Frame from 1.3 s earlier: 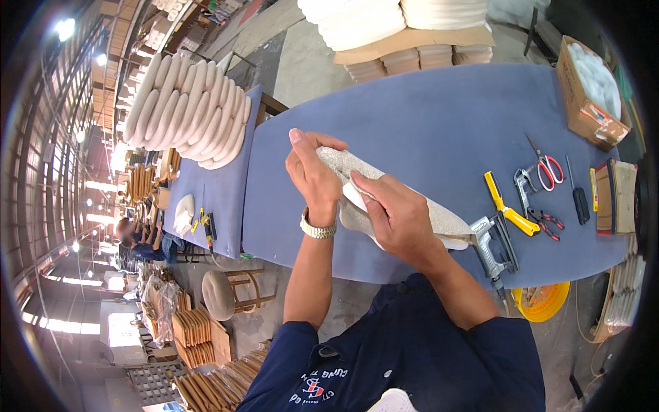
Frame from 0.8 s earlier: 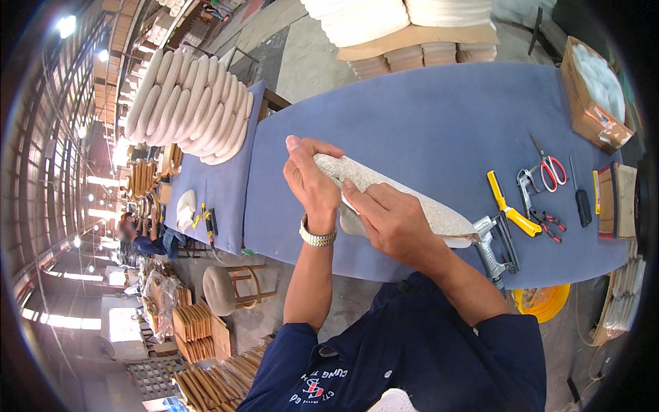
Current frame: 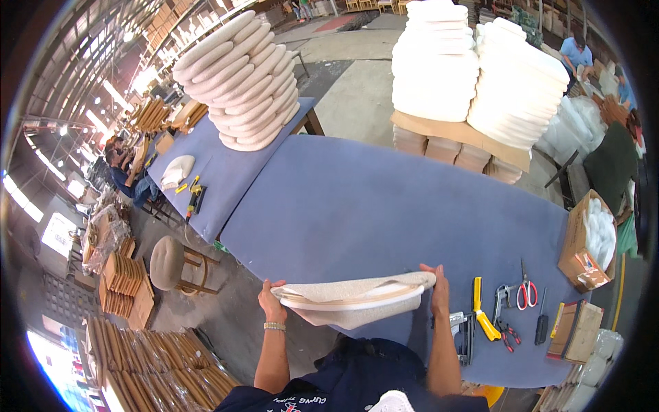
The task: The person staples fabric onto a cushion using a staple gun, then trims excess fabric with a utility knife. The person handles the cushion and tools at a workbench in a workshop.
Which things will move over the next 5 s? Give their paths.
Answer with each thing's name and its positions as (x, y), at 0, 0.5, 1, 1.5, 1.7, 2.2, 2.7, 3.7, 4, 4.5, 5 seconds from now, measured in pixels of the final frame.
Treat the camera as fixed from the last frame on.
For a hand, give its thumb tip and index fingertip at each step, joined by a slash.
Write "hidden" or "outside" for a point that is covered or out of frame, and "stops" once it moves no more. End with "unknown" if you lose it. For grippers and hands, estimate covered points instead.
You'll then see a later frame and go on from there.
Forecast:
beige fabric-covered cushion: (352, 296) (354, 296) (358, 306) (352, 287) (351, 285) (356, 284) (346, 253) (385, 279) (392, 285) (393, 273) (383, 297)
left hand: (266, 278)/(282, 282) (261, 283)/(275, 282) (262, 294)/(275, 295) (261, 270)/(275, 272) (261, 268)/(271, 272) (307, 293)/(312, 297) (285, 286)/(308, 271) (338, 311)/(339, 291) (329, 321)/(336, 291) (353, 294)/(357, 261) (429, 233)/(432, 211)
right hand: (442, 265)/(424, 266) (437, 261)/(414, 264) (440, 274)/(416, 277) (439, 256)/(423, 259) (432, 279)/(423, 275) (393, 271)/(382, 266) (328, 298)/(328, 290) (425, 273)/(424, 282) (427, 286)/(427, 287) (427, 275)/(418, 285) (427, 276)/(421, 282)

